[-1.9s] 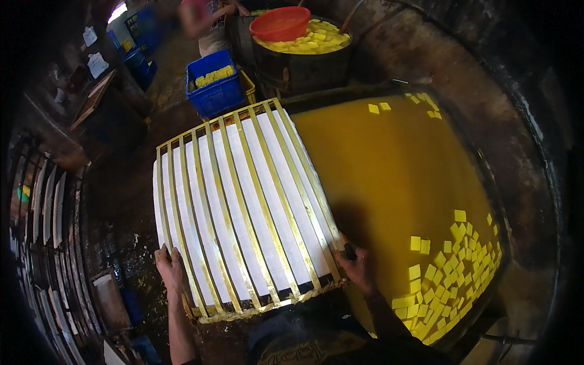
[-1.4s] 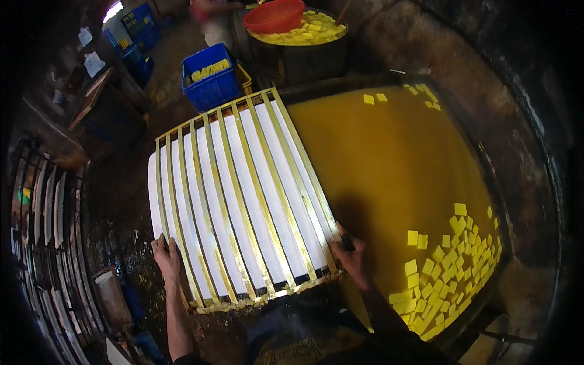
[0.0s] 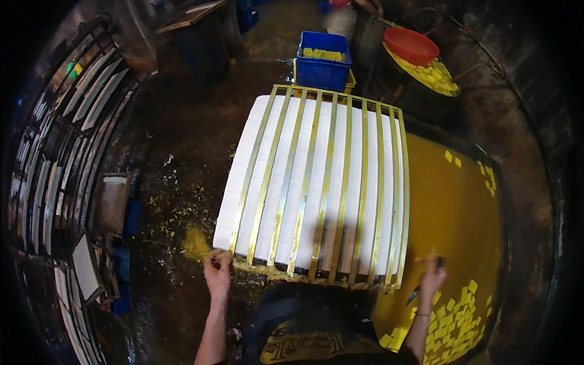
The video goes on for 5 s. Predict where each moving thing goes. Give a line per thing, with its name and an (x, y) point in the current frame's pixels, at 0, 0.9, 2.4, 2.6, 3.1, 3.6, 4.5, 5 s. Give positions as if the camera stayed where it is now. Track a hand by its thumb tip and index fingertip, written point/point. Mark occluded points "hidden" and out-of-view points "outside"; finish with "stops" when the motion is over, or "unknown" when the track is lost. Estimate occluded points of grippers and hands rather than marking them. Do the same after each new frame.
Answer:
black-handled knife: (422, 286) (408, 165) (364, 209) (361, 233) (347, 177) (347, 92) (315, 150) (311, 86)
left hand: (226, 252)/(222, 251) (329, 206)/(328, 169) (327, 205)/(323, 169) (332, 205)/(327, 170) (331, 205)/(326, 172) (267, 164)/(267, 143) (262, 165)/(262, 145) (270, 167)/(270, 146)
right hand: (433, 258)/(434, 250) (406, 165)/(409, 165) (354, 204)/(360, 206) (353, 236)/(358, 235) (340, 176)/(345, 175) (337, 94)/(344, 92) (302, 148)/(310, 148) (301, 88)/(307, 87)

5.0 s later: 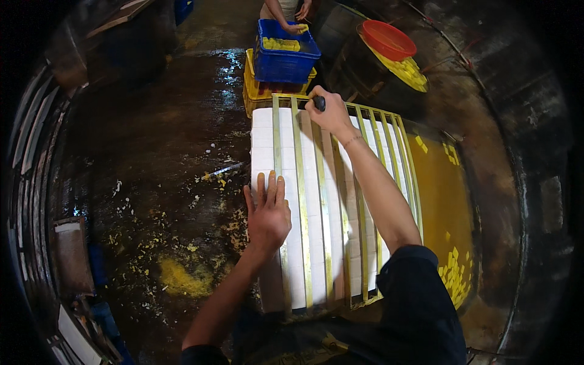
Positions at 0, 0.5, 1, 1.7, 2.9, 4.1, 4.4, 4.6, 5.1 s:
yellow slatted cutting guide: (345, 196) (345, 196) (345, 196) (345, 196) (317, 207) (292, 332) (266, 312) (283, 285) (283, 285)
black-handled knife: (318, 103) (315, 238) (298, 253) (274, 156) hidden hidden hidden hidden hidden
left hand: (280, 204)/(275, 180) (269, 201)/(262, 178) (272, 203)/(264, 178) (281, 225)/(257, 192) (291, 199)/(293, 174) (254, 346)/(268, 336) (243, 341)/(254, 337) (263, 237)/(280, 231) (273, 145)/(291, 130)
right hand: (306, 105)/(311, 103) (312, 246)/(318, 243) (295, 256)/(300, 253) (255, 161)/(266, 154) (260, 304)/(270, 299) (284, 332)/(289, 331) (263, 317)/(263, 315) (274, 319)/(276, 315) (263, 309)/(273, 318)

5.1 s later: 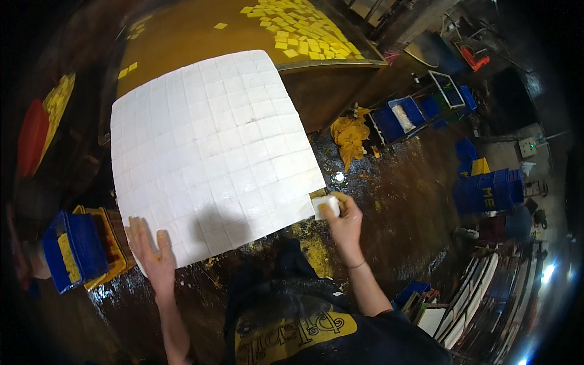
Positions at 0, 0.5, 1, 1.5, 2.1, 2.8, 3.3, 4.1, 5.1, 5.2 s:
white tofu slab: (210, 153) (210, 157) (202, 103) (206, 76) (222, 54) hidden hidden hidden hidden hidden
stained wooden board: hidden (218, 166) (205, 112) (209, 83) (218, 54) (167, 40) (145, 42) (238, 144) (409, 239) (420, 245)
small white tofu piece: (326, 207) (303, 177) (286, 92) (274, 58) (246, 12) hidden hidden hidden hidden hidden
left hand: (160, 233)/(140, 218) (143, 257)/(149, 244) (122, 184)/(128, 171) (124, 129)/(132, 120) (147, 182)/(128, 186) (149, 186)/(139, 186) (146, 187)/(136, 187) (187, 204)/(215, 173) (444, 242)/(439, 234) (463, 246)/(458, 239)
right hand: (325, 205)/(332, 193) (319, 191)/(312, 186) (307, 122)/(297, 113) (294, 75)/(287, 70) (259, 8)/(257, 10) (156, 64)/(160, 44) (157, 51)/(142, 40) (287, 286)/(246, 285) (423, 263)/(411, 258) (433, 270)/(423, 271)

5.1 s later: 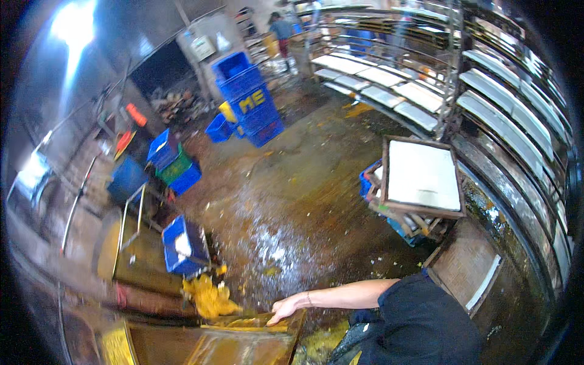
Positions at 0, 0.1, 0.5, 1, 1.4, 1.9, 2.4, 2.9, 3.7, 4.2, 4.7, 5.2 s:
stained wooden board: (242, 345) (257, 314) (288, 209) (337, 109) (355, 60) (370, 35) (389, 30) (384, 28) hidden hidden hidden hidden
white tofu slab on a board: (420, 95) (420, 95) (420, 95) (420, 95) (420, 95) (420, 95) (420, 95) (420, 95) (425, 104) (421, 109) (404, 106) (370, 92)
left hand: (220, 333)/(220, 326) (223, 292)/(224, 285) (240, 171)/(244, 170) (294, 77)/(303, 75) (312, 51)/(315, 51) (334, 29)/(336, 30) (357, 20)/(357, 20) (361, 52)/(362, 49) (401, 96)/(401, 96) (408, 90)/(407, 94) (392, 93)/(392, 94) (391, 90)/(394, 96)
right hand: (268, 328)/(276, 320) (288, 290)/(299, 287) (342, 184)/(352, 193) (379, 126)/(381, 128) (378, 63)/(383, 65) (381, 32)/(385, 35) (395, 25)/(398, 23) (394, 67)/(395, 69) (429, 107)/(436, 108) (448, 110)/(449, 119) (424, 115)/(419, 122) (354, 107)/(355, 117)

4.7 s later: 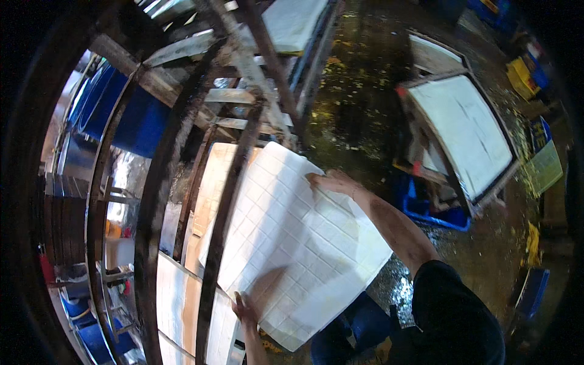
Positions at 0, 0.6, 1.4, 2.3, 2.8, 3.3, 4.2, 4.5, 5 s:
white tofu slab on a board: (297, 245) (480, 294) hidden hidden hidden hidden hidden hidden hidden
left hand: (239, 295)/(234, 293) (376, 294)/(362, 276) unknown
right hand: (309, 177)/(324, 189) (531, 270)/(519, 267) unknown

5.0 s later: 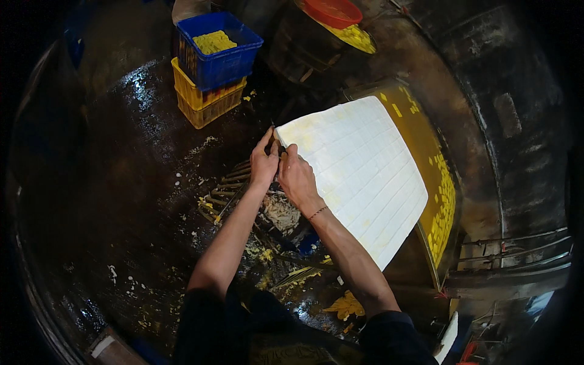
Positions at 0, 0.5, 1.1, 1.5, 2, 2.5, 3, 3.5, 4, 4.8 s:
black-handled knife: (280, 146) (330, 230) (356, 286) (340, 283) (404, 266) (419, 208) (418, 208) (394, 245) (361, 278) (332, 279)
white tofu slab on a board: (356, 173) (356, 173) (356, 173) (356, 173) (362, 188) (355, 187) stops
thin strip of tofu trimming: hidden (315, 201) (338, 260) (290, 249) hidden hidden hidden hidden hidden hidden
thin strip of tofu trimming: hidden hidden hidden hidden hidden hidden hidden (398, 228) (373, 265) (263, 165)
left hand: (276, 141)/(271, 128) (310, 187)/(305, 184) (342, 260)/(338, 260) (294, 232)/(295, 238) (356, 153)/(352, 132) (405, 216)/(409, 205) (419, 206)/(416, 197) (403, 227)/(402, 223) (374, 265)/(373, 255) (280, 160)/(279, 171)
right hand: (284, 159)/(290, 158) (330, 241)/(336, 239) (355, 295)/(359, 293) (351, 299)/(351, 296) (402, 274)/(400, 271) (412, 214)/(414, 212) (411, 212)/(413, 212) (387, 252)/(393, 248) (355, 288)/(363, 281) (321, 297)/(329, 288)

